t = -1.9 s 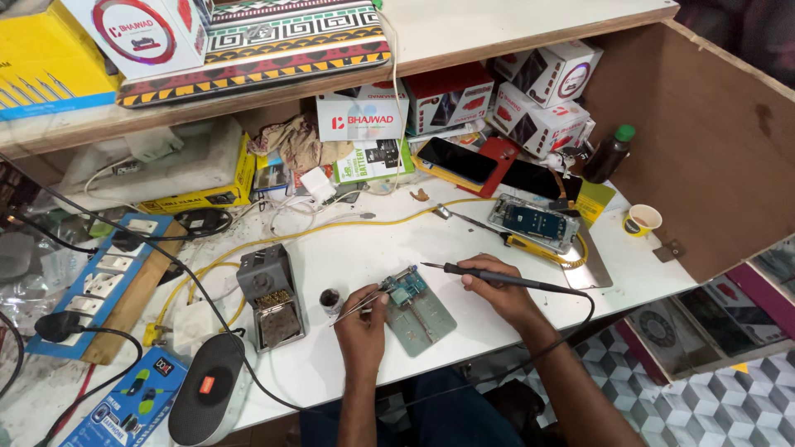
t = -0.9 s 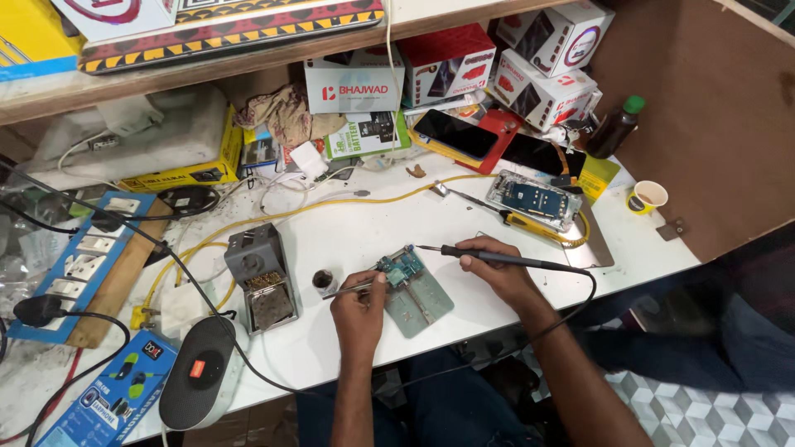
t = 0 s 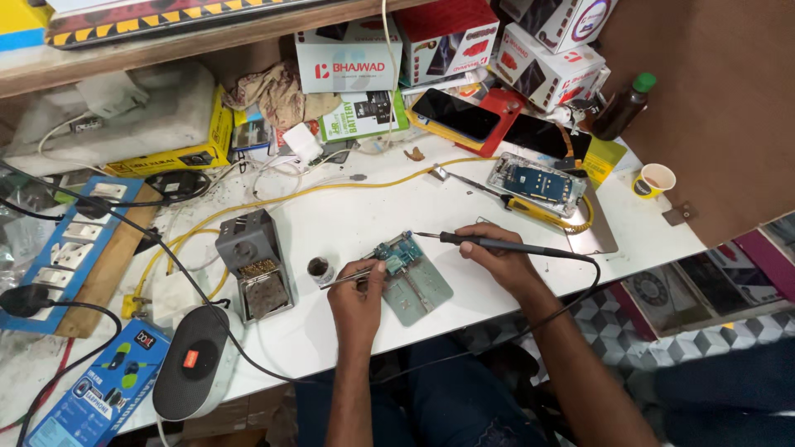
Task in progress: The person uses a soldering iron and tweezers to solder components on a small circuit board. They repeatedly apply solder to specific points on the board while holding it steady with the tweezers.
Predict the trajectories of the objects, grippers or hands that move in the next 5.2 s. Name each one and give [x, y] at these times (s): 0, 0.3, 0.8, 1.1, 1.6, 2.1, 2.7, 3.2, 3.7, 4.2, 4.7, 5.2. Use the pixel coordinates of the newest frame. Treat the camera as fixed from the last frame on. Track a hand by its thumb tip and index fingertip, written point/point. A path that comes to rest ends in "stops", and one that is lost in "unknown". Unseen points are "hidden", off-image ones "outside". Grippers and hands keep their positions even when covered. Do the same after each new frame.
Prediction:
right hand: [462, 249]/[456, 238] [461, 249]/[456, 238] [461, 249]/[456, 238] [461, 250]/[455, 238] [460, 249]/[455, 237] [461, 249]/[455, 238] [460, 249]/[456, 238] [460, 249]/[454, 239] [458, 255]/[452, 246] [456, 261]/[450, 254] stops

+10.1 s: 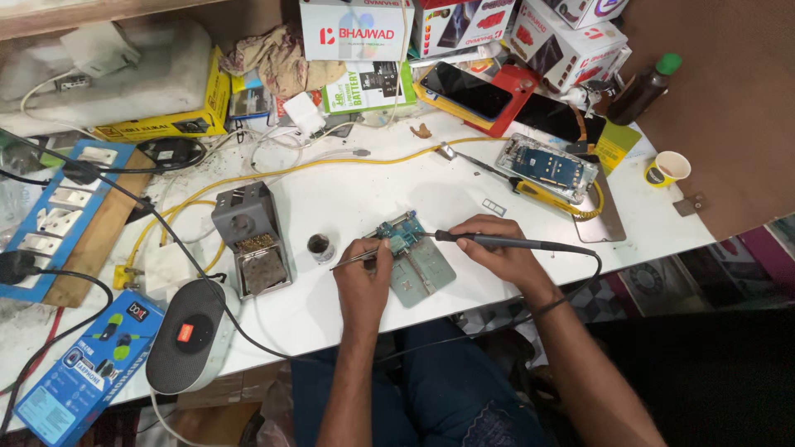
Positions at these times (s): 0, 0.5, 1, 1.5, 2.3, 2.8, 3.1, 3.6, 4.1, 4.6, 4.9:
dark grey soldering iron: [496, 241] [498, 248] [497, 256] [492, 263] [489, 266] [492, 267] [496, 255] stops
right hand: [460, 245]/[454, 236] [461, 250]/[452, 238] [462, 257]/[449, 247] [462, 267]/[449, 258] [460, 267]/[447, 257] [460, 267]/[448, 257] [459, 257]/[454, 246] stops

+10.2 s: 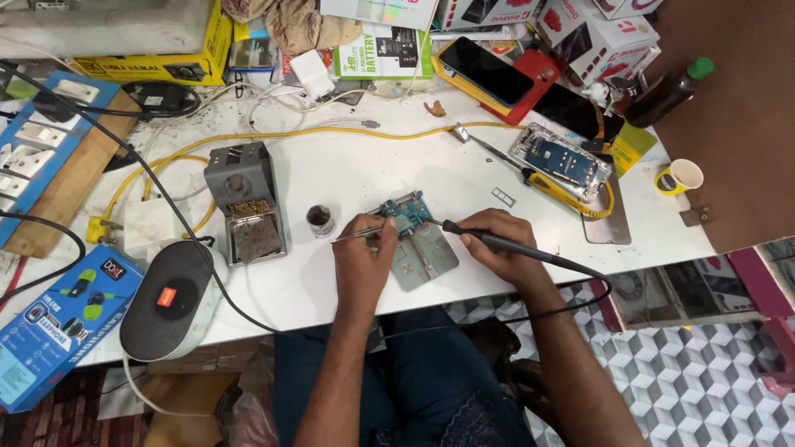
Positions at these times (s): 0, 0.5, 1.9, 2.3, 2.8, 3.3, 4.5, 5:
dark grey soldering iron: [504, 243] [504, 245] [507, 246] [507, 246] [509, 245] [527, 223] [429, 254] [296, 251]
metal tweezers: [360, 233] [360, 234] [361, 234] [360, 233] [361, 231] [357, 232] [221, 312] [238, 301]
left hand: [393, 222]/[387, 226] [393, 222]/[387, 226] [393, 222]/[387, 226] [393, 221]/[386, 227] [393, 221]/[387, 225] [392, 220]/[384, 224] [236, 283]/[225, 282] [246, 284]/[236, 272]
right hand: [461, 239]/[461, 229] [459, 241]/[458, 229] [464, 240]/[464, 229] [467, 240]/[467, 233] [466, 241]/[467, 232] [501, 214]/[494, 205] [389, 249]/[384, 228] [275, 250]/[265, 234]

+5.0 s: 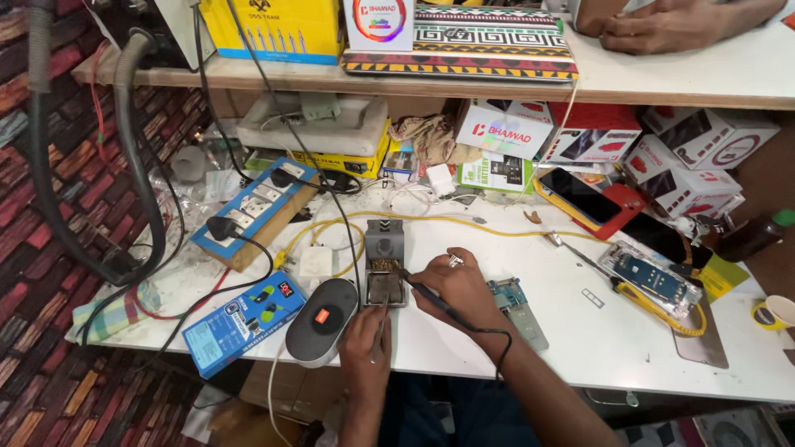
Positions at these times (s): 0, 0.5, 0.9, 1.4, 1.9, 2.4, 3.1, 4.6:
dark grey soldering iron: [432, 298] [432, 288] [437, 295] [440, 299] [436, 282] [437, 274] [527, 293] [650, 328]
right hand: [417, 294]/[413, 281] [416, 288]/[410, 275] [422, 289]/[415, 280] [429, 299]/[419, 288] [414, 279]/[418, 273] [410, 268]/[420, 270] [516, 292]/[507, 281] [664, 328]/[629, 313]

